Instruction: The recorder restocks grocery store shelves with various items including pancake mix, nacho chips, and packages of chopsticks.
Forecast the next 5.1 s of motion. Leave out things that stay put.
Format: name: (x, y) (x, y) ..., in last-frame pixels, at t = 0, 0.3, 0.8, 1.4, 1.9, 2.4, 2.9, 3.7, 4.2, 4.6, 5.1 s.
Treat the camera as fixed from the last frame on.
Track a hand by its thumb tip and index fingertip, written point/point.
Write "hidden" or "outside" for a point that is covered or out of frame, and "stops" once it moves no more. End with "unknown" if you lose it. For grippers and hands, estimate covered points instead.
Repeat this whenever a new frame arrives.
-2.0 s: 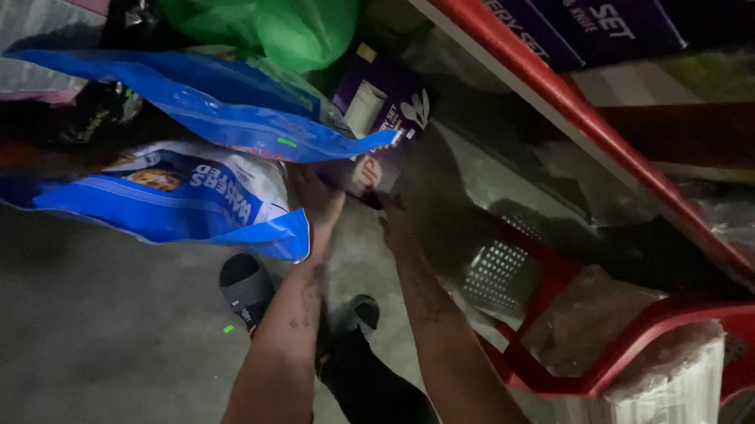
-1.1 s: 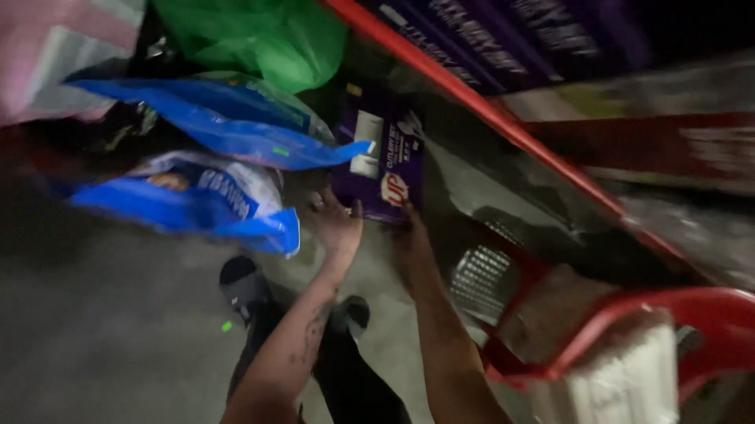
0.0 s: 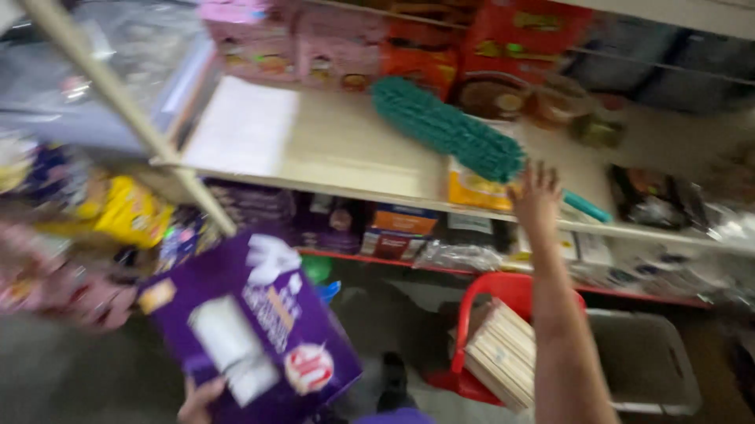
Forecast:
purple cutlery set box: (250, 330) (285, 283) (306, 224) (292, 268) (280, 306) (222, 320) (164, 336) (249, 324) (280, 300) (338, 323) (319, 318)
teal microfiber duster: (460, 133) (461, 135) (380, 128) (322, 193) (322, 138) (282, 231) (297, 281) (303, 253) (434, 141) stops
left hand: (219, 382)/(226, 333) (255, 346)/(234, 306) (279, 265)/(247, 237) (266, 304)/(225, 266) (246, 353)/(213, 309) (213, 351)/(233, 314) (213, 350)/(221, 324) (221, 372)/(162, 336) (247, 352)/(208, 310) (287, 327)/(276, 302) (271, 311)/(278, 297)
right hand: (505, 190)/(525, 162) (508, 181)/(515, 145) (479, 200)/(479, 177) (409, 241)/(402, 209) (412, 208)/(407, 188) (367, 295)/(358, 275) (379, 332)/(369, 309) (418, 273)/(403, 247) (492, 173)/(483, 144) (391, 295)/(380, 310) (369, 318)/(357, 327)

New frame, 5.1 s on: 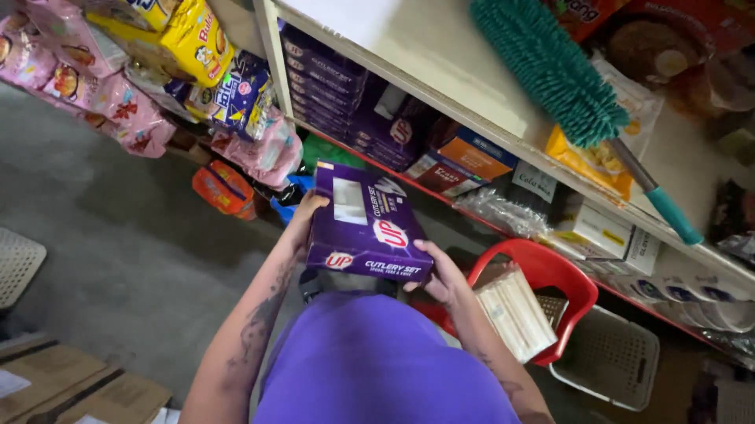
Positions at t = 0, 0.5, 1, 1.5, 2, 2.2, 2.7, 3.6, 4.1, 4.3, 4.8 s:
purple cutlery set box: (368, 226) (361, 180) (376, 127) (388, 122) (393, 142) (386, 144) (384, 138) (386, 110) stops
red plastic chair: (531, 294) (531, 294) (531, 294) (531, 294) (531, 294) (531, 294) (531, 294) (531, 294) (515, 283) (514, 289) (477, 273)
clear pack of wooden chopsticks: (514, 313) (514, 313) (514, 313) (514, 313) (514, 313) (514, 313) (514, 313) (514, 313) (515, 306) (515, 308) (476, 298)
left hand: (325, 202)/(332, 190) (319, 216)/(327, 221) (361, 159)/(368, 163) (383, 130)/(383, 127) (387, 146)/(378, 140) (378, 154)/(376, 148) (374, 154)/(368, 142) (338, 192)/(333, 194) (318, 280)/(320, 270) (363, 298)/(364, 294) (368, 295)/(368, 293)
right hand: (420, 245)/(400, 249) (395, 215)/(408, 190) (407, 146)/(425, 128) (426, 130)/(430, 124) (410, 160)/(418, 147) (401, 169)/(416, 145) (399, 176)/(412, 149) (387, 195)/(390, 184) (464, 253)/(470, 246) (474, 266)/(475, 262) (424, 265)/(425, 263)

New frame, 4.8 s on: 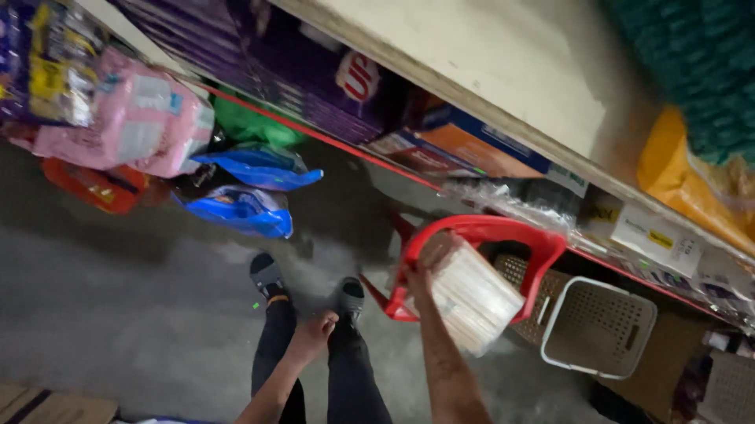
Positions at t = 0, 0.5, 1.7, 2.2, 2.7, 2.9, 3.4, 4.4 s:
red plastic chair: (472, 269) (358, 222) (356, 275) stops
clear pack of wooden chopsticks: (470, 294) (308, 244) outside hidden hidden hidden hidden hidden
left hand: (333, 322)/(334, 317) (289, 284)/(261, 259) (196, 302)/(204, 285) outside/(5, 365) outside outside outside (91, 336)/(120, 297)
right hand: (405, 264)/(407, 260) (271, 234)/(273, 219) (276, 330)/(304, 275) (340, 284)/(355, 232) (354, 257)/(324, 244) (356, 266)/(325, 262) outside/(297, 238) (470, 347)/(499, 292)

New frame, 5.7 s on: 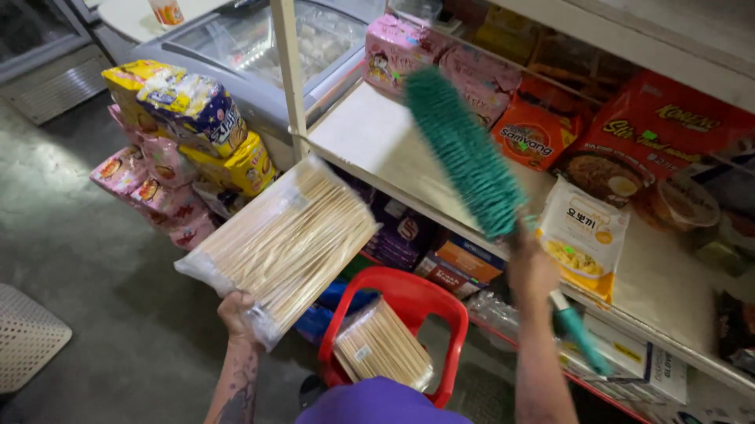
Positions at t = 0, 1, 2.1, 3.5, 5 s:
teal microfiber duster: (474, 171) (514, 186) stops
clear pack of wooden chopsticks: (283, 247) (337, 268) (332, 297) (367, 272) (394, 221)
left hand: (244, 298)/(249, 278) (333, 287)/(328, 265) (310, 279)/(310, 276) (344, 308)/(341, 273) (361, 292)/(358, 294)
right hand: (506, 244)/(517, 216) (381, 274)/(384, 245) (368, 293)/(360, 285) (380, 318)/(392, 298) (416, 300)/(419, 296)

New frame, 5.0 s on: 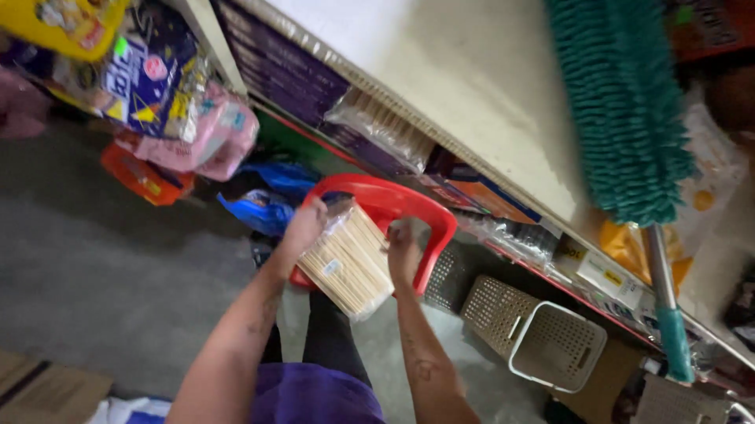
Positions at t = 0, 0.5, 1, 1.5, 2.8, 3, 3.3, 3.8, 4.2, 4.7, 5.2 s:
clear pack of wooden chopsticks: (350, 259) (353, 247) (336, 295) (318, 360) outside outside outside outside (294, 409) (334, 354) (389, 234)
left hand: (321, 209)/(318, 210) (343, 247)/(320, 219) (282, 314)/(289, 298) outside/(268, 336) outside/(266, 399) outside outside (235, 313)/(238, 257) (242, 329)/(253, 303) (284, 349)/(289, 294) (334, 235)/(340, 185)
right hand: (398, 231)/(402, 224) (387, 272)/(389, 271) (396, 298)/(386, 289) (337, 369)/(325, 327) (425, 348)/(427, 325) (332, 397)/(323, 363) outside/(368, 285) outside (374, 351)/(380, 285) (357, 396)/(378, 324) (391, 276)/(418, 235)

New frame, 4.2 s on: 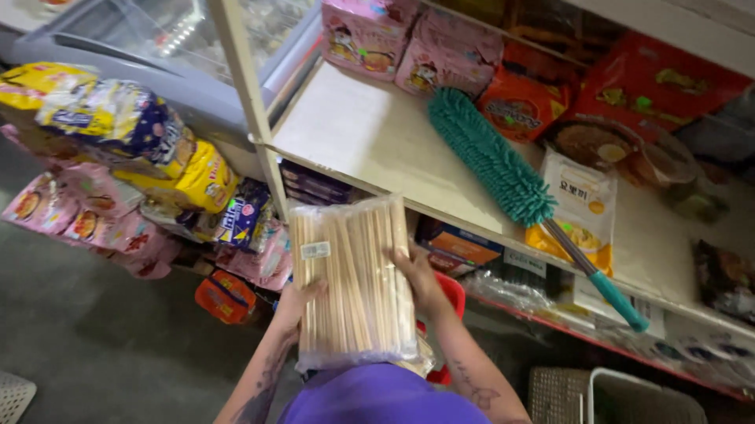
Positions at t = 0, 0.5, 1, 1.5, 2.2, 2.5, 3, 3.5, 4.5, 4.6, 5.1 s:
clear pack of wooden chopsticks: (352, 283) (369, 281) (387, 230) (383, 202) stops
clear pack of wooden chopsticks: (419, 357) (419, 357) (419, 357) (419, 357) (419, 357) (387, 306) (379, 308) (365, 280) (28, 230) (213, 233) (333, 236)
left hand: (325, 281)/(328, 276) (345, 307)/(344, 288) (364, 255)/(365, 235) (349, 211)/(353, 206) (350, 255)/(351, 265) (364, 324)/(358, 312) (374, 319)/(358, 319) (318, 319)/(314, 310) (276, 236)/(276, 226) (277, 249)/(280, 245) (326, 314)/(323, 284)
right hand: (384, 266)/(386, 251) (391, 336)/(399, 303) (403, 279)/(415, 256) (409, 221)/(415, 214) (422, 270)/(429, 261) (416, 370)/(428, 362) (425, 355)/(421, 358) (419, 320)/(409, 315) (344, 279)/(359, 241) (341, 286)/(354, 248) (384, 299)/(394, 272)

